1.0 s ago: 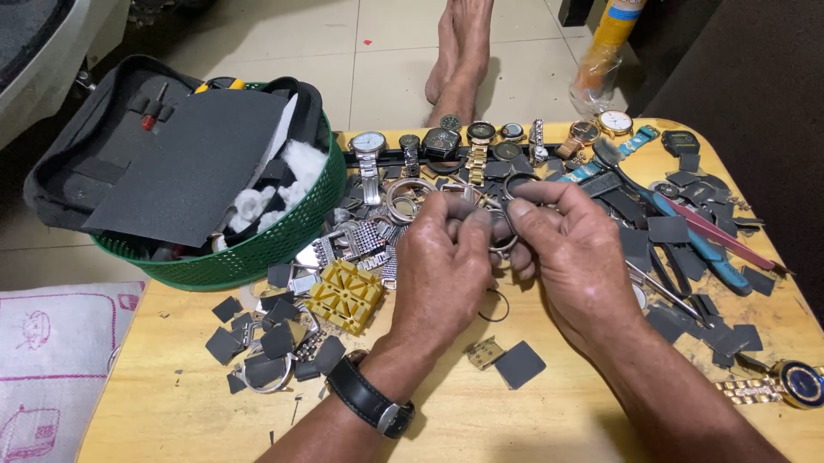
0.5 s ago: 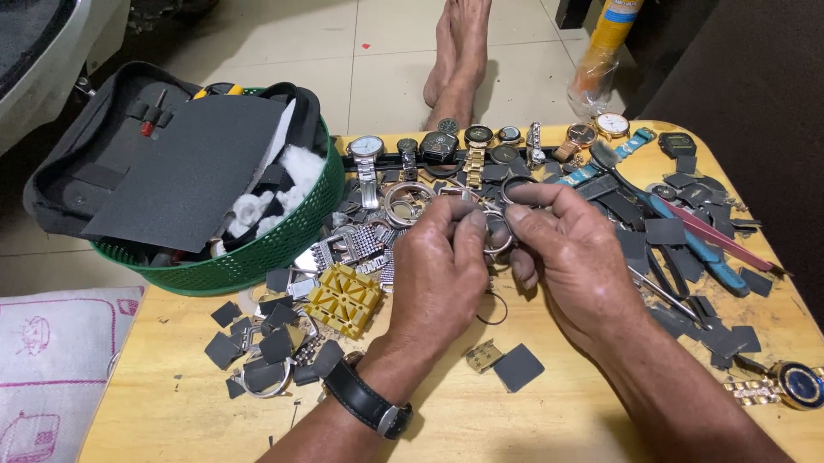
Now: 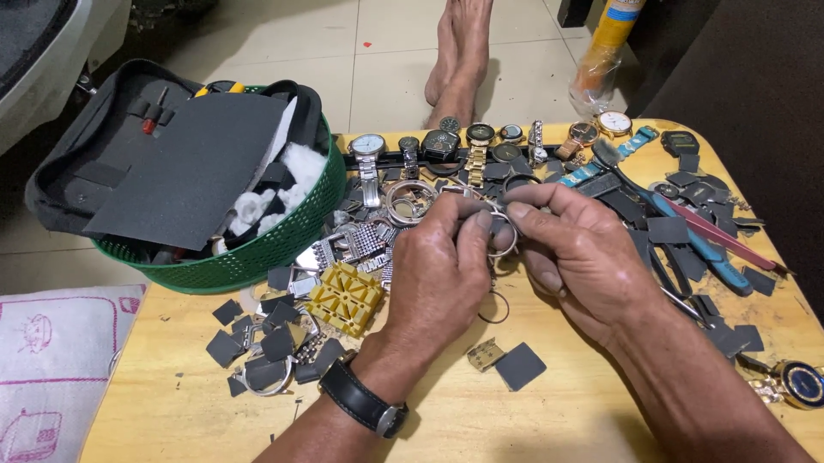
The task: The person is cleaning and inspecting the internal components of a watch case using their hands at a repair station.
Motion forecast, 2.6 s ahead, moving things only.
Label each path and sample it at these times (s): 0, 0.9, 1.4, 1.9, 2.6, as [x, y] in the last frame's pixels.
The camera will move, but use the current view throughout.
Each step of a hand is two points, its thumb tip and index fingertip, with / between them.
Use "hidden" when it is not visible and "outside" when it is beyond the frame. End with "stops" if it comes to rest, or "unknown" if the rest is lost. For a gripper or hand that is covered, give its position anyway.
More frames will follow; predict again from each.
silver ring-shaped watch case: [496, 234] [472, 217] [488, 230] [506, 240] [500, 236]
left hand: [482, 222]/[486, 222] [459, 208]/[462, 204] [475, 221]/[479, 214] [491, 225]/[495, 228] [487, 222]/[492, 224]

